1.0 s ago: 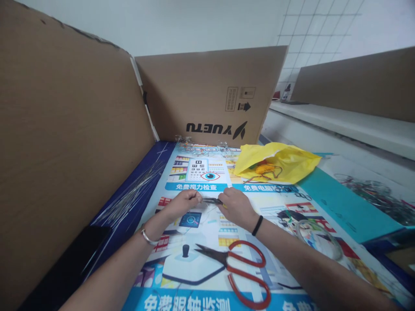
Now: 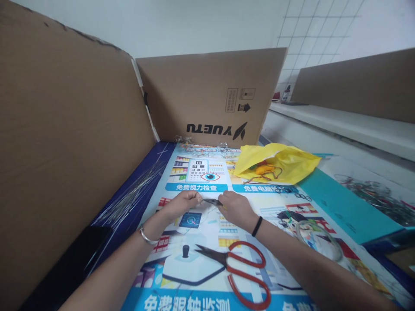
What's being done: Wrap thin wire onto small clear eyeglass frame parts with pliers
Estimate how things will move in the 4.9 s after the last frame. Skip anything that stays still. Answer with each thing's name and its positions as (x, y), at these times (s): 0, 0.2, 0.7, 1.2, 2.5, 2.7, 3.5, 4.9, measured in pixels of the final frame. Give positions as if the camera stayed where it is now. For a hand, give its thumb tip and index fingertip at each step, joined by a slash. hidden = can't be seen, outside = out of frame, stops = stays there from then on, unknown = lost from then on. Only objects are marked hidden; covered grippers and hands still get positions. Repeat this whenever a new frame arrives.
yellow-handled pliers: (216, 202) (216, 202) (214, 203) (214, 205) (215, 203) (216, 204) (217, 203) (226, 191)
small clear frame part with thin wire: (202, 200) (201, 200) (201, 202) (201, 203) (201, 201) (201, 202) (202, 201) (212, 201)
left hand: (203, 200)/(199, 204) (203, 200)/(199, 204) (204, 201)/(199, 206) (204, 202)/(199, 207) (203, 193)/(203, 196) (203, 193)/(203, 196) (203, 193)/(203, 197) (209, 198)/(207, 201)
right hand: (219, 206)/(220, 203) (220, 206)/(222, 202) (221, 203)/(222, 203) (221, 204)/(222, 204) (204, 214)/(215, 207) (206, 213)/(216, 206) (207, 213)/(215, 205) (220, 201)/(222, 200)

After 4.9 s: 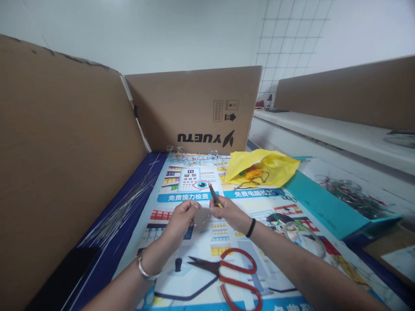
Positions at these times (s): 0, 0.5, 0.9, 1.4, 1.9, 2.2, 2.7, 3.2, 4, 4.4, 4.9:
yellow-handled pliers: (216, 200) (217, 198) (215, 207) (215, 207) (214, 207) stops
small clear frame part with thin wire: (202, 211) (200, 209) (198, 206) (196, 206) (198, 207) (197, 207) (197, 211) (198, 208) (196, 208) (196, 208) (196, 205)
left hand: (199, 207)/(198, 210) (199, 207)/(198, 210) (195, 206)/(194, 211) (192, 203)/(193, 207) (197, 204)/(199, 204) (198, 205)/(195, 208) (198, 206)/(193, 208) (197, 207)/(189, 210) (197, 206)/(189, 208) (197, 206)/(190, 210) (195, 203)/(188, 207)
right hand: (210, 210)/(213, 208) (213, 205)/(216, 207) (214, 214)/(217, 212) (212, 214)/(217, 216) (211, 213)/(216, 216) (210, 213)/(215, 217) (210, 214)/(218, 217) (209, 215)/(216, 218) (211, 214)/(214, 211) stops

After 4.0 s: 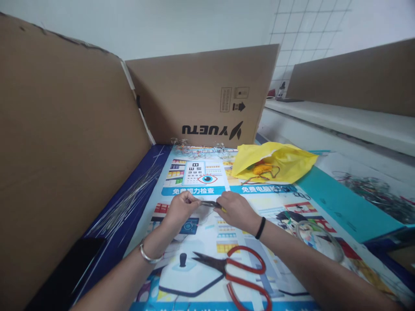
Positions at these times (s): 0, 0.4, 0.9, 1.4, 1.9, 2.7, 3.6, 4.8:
small clear frame part with thin wire: (201, 203) (202, 203) (202, 200) (200, 198) (199, 198) (199, 196) stops
left hand: (202, 201)/(194, 203) (202, 202)/(195, 204) (201, 198)/(193, 202) (199, 199)/(197, 202) (198, 199)/(196, 201) (197, 197)/(194, 199) stops

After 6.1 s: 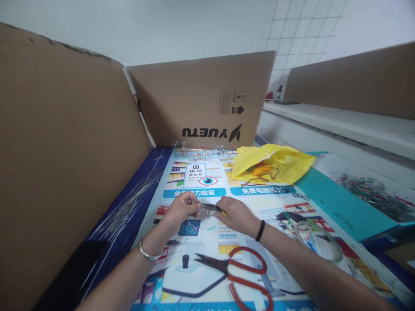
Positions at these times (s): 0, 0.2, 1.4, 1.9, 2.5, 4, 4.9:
yellow-handled pliers: (215, 208) (216, 209) (218, 203) (220, 202) (223, 198) (217, 205) (220, 200)
left hand: (204, 206)/(197, 204) (205, 207)/(198, 204) (200, 198)/(199, 202) (199, 198)/(199, 203) (198, 202)/(197, 205) (200, 207)/(201, 210) (199, 200)/(197, 203)
right hand: (215, 214)/(219, 212) (216, 213)/(220, 212) (218, 208)/(222, 208) (218, 207)/(222, 207) (220, 202)/(223, 204) (218, 207)/(222, 207) (218, 206)/(221, 204)

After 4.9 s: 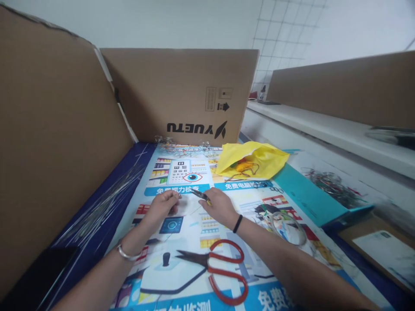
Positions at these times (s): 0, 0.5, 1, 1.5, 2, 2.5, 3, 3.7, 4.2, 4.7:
yellow-handled pliers: (203, 196) (203, 198) (197, 201) (196, 203) (197, 199) (192, 201) (189, 197) (196, 197) hidden hidden
left hand: (181, 197)/(178, 201) (175, 195)/(175, 201) (176, 205)/(181, 205) (174, 204)/(178, 204) (173, 205)/(174, 209) (196, 205)/(191, 216) (193, 189)/(194, 197) (200, 192)/(198, 198) unknown
right hand: (201, 202)/(204, 199) (200, 202)/(202, 196) (197, 206)/(198, 199) (198, 207)/(201, 201) (197, 204)/(200, 200) (190, 210)/(190, 199) (221, 206)/(220, 201) (297, 215)/(290, 214) (283, 216)/(277, 220) (280, 217)/(277, 219)

